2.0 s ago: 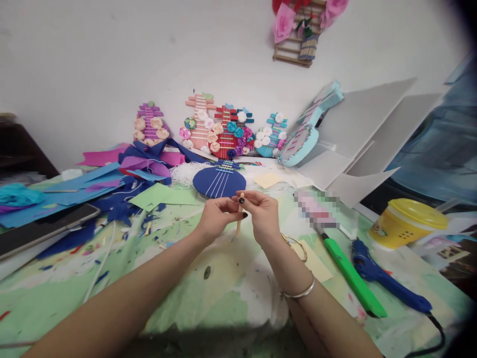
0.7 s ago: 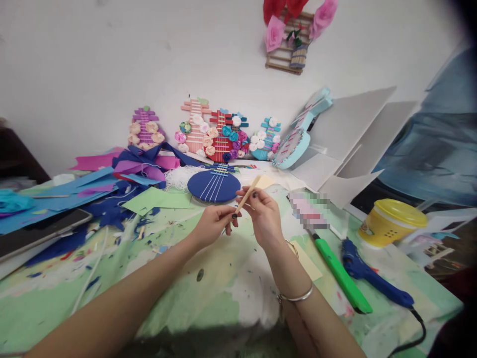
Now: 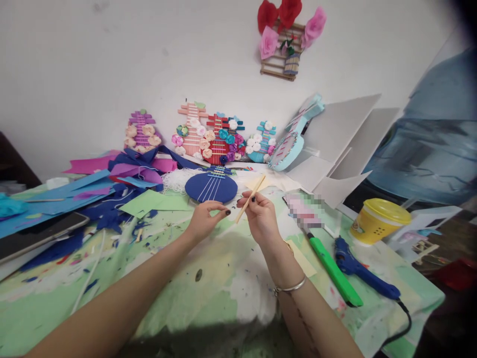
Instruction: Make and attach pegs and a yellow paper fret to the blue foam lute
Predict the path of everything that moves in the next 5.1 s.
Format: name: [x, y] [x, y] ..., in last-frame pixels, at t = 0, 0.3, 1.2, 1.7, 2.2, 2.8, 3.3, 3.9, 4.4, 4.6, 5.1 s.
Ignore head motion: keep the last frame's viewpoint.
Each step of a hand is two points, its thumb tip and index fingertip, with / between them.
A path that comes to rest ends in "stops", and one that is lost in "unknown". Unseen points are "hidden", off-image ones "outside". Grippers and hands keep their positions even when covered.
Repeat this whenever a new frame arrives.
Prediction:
yellow paper-wrapped stick: [250, 199] [249, 199] [244, 201] [243, 203] [236, 203] [250, 196] [243, 193] [216, 197] [213, 196] [211, 196] [216, 197]
left hand: [228, 210]/[229, 212] [227, 204]/[225, 219] [233, 215]/[234, 214] [223, 203]/[218, 212] [226, 210]/[219, 212] [225, 209]/[223, 192] [227, 208]/[224, 193] [220, 200]/[222, 203] [218, 198]/[219, 198] [215, 196]/[217, 195] [224, 206]/[224, 203]
right hand: [247, 199]/[247, 194] [248, 199]/[252, 192] [242, 202]/[243, 196] [244, 201]/[245, 196] [231, 211]/[232, 204] [244, 202]/[244, 199] [235, 210]/[234, 206] [220, 224]/[216, 224] [219, 219]/[217, 220] [221, 218]/[217, 217] [229, 216]/[226, 220]

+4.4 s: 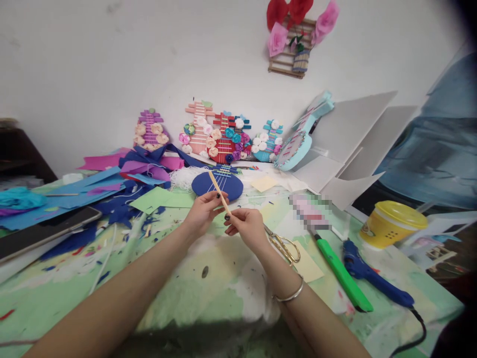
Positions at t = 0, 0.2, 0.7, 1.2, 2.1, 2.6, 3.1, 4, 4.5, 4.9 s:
yellow paper-wrapped stick: [220, 194] [218, 195] [223, 196] [219, 196] [219, 197] [223, 198] [222, 198] [227, 200] [230, 203] [231, 204]
gold scissors: [279, 244] [279, 244] [279, 244] [275, 242] [247, 227] [249, 230] stops
left hand: [225, 196]/[226, 196] [222, 194]/[223, 194] [231, 204]/[230, 201] [231, 203]/[230, 201] [226, 200]/[223, 197] [230, 205]/[226, 199] [230, 205]/[226, 199] [236, 209]/[233, 200] [240, 212]/[236, 200] [242, 215]/[238, 202]
right hand: [226, 217]/[224, 218] [228, 216]/[223, 215] [235, 214]/[232, 218] [282, 245]/[285, 238] [242, 234]/[250, 230] [244, 238]/[250, 236] [243, 238]/[255, 243] [243, 238]/[253, 242] [242, 235]/[248, 238] [242, 234]/[246, 236]

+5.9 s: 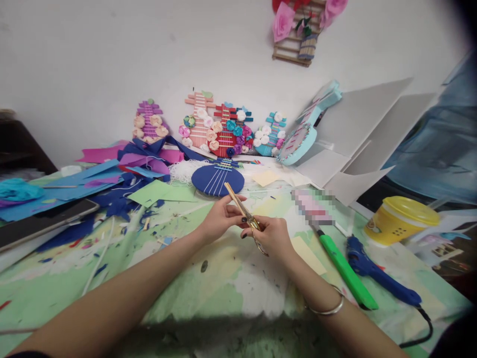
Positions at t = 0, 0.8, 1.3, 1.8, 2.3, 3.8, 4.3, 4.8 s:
yellow paper-wrapped stick: [237, 202] [241, 206] [242, 209] [244, 210] [244, 211] [247, 214] [242, 211] [237, 206]
gold scissors: [251, 223] [251, 222] [252, 223] [253, 223] [252, 222] [255, 222] [274, 213] [269, 220]
left hand: [251, 219]/[246, 200] [251, 213]/[251, 204] [255, 219]/[254, 214] [253, 214]/[254, 218] [251, 217]/[240, 189] [253, 220]/[241, 191] [244, 208]/[242, 197] [239, 201]/[235, 202]
right hand: [242, 229]/[243, 225] [243, 227]/[248, 227] [243, 229]/[247, 227] [243, 226]/[249, 229] [243, 227]/[251, 231] [243, 225]/[251, 230] [267, 204]/[261, 206] [259, 210]/[259, 207]

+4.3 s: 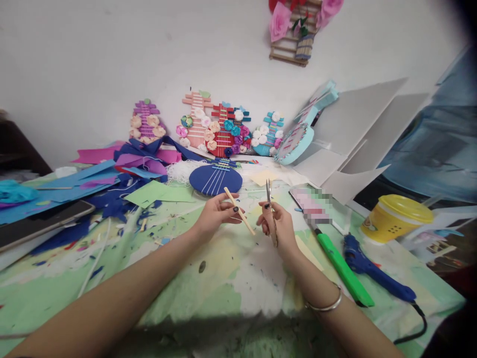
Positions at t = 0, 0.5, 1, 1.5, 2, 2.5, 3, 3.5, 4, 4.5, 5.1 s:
yellow paper-wrapped stick: [239, 211] [234, 206] [226, 199] [227, 199] [228, 201] [231, 202] [231, 202] [232, 203] [215, 188] [228, 200] [224, 218]
gold scissors: [271, 213] [267, 219] [253, 226] [253, 228] [253, 228] [254, 224] [253, 225] [260, 220] [256, 195] [263, 204] [275, 218]
dark blue foam lute: [216, 179] [216, 179] [216, 179] [216, 179] [216, 179] [216, 179] [216, 179] [216, 179] [216, 179] [220, 191] [227, 213]
left hand: [242, 208]/[239, 197] [236, 201]/[233, 201] [229, 196]/[225, 195] [229, 195]/[225, 194] [228, 195]/[225, 194] [233, 199]/[229, 198] [235, 201]/[232, 201] [233, 199]/[230, 199] [219, 187]/[216, 188] [222, 204]/[224, 204] [209, 221]/[224, 213]
right hand: [264, 203]/[259, 206] [257, 210]/[257, 207] [243, 231]/[242, 218] [242, 234]/[242, 221] [241, 233]/[244, 223] [242, 231]/[247, 220] [241, 232]/[248, 227] [248, 222]/[251, 224] [243, 196]/[247, 197] unknown

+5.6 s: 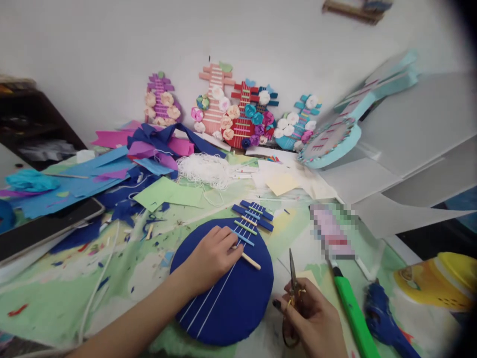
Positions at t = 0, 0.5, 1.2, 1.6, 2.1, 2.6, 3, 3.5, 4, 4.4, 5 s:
yellow paper-wrapped stick: [242, 256] [242, 250] [244, 253] [247, 256] [246, 255] [245, 255] [244, 253] [245, 253] [241, 250] [238, 248] [237, 248]
gold scissors: [294, 289] [269, 262] [276, 268] [282, 269] [281, 268] [279, 271] [277, 267] [279, 262] [259, 254] stops
left hand: [237, 250]/[242, 249] [236, 262]/[249, 250] [221, 259]/[234, 242] [221, 261]/[234, 243] [220, 261]/[231, 242] [220, 261]/[233, 241] [229, 276]/[245, 251] [229, 274]/[244, 250] [229, 275]/[243, 249] [223, 265]/[227, 239] [219, 258]/[224, 237]
right hand: [276, 296]/[283, 294] [260, 269]/[263, 266] [267, 273]/[270, 264] [269, 275]/[273, 264] [270, 273]/[272, 264] [268, 273]/[272, 267] [267, 273]/[270, 264] [269, 271]/[270, 260] [256, 265]/[259, 262] [255, 260]/[254, 257] [252, 259]/[253, 252]

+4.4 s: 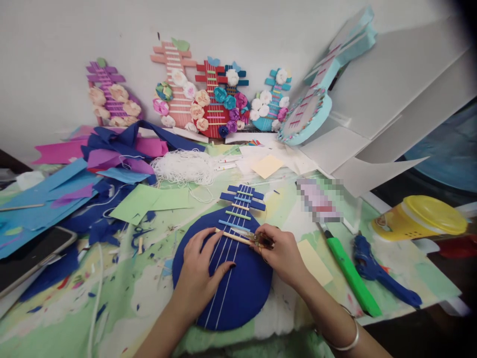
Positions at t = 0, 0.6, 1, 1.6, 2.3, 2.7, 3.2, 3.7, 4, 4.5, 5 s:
yellow paper-wrapped stick: [238, 238] [236, 238] [238, 239] [238, 238] [248, 228] [251, 218] [242, 194] [244, 200] [246, 202] [247, 203] [252, 206]
gold scissors: [255, 238] [256, 238] [264, 236] [263, 238] [260, 222] [268, 205] [275, 204] [263, 219] stops
left hand: [227, 258]/[225, 233] [221, 252]/[221, 231] [223, 253]/[224, 232] [224, 253]/[224, 232] [249, 230]/[255, 226] [249, 219]/[253, 219] [241, 199]/[244, 197] [245, 203]/[249, 207] [245, 206]/[249, 209] [247, 208]/[249, 210] [253, 210]/[256, 211]
right hand: [256, 244]/[254, 242] [253, 245]/[252, 238] [256, 250]/[260, 241] [256, 247]/[259, 243] [259, 231]/[261, 227] [261, 216]/[264, 210] [265, 214]/[259, 194] [252, 231]/[246, 202] [250, 232]/[245, 204] [248, 229]/[250, 226] [250, 227]/[249, 226]

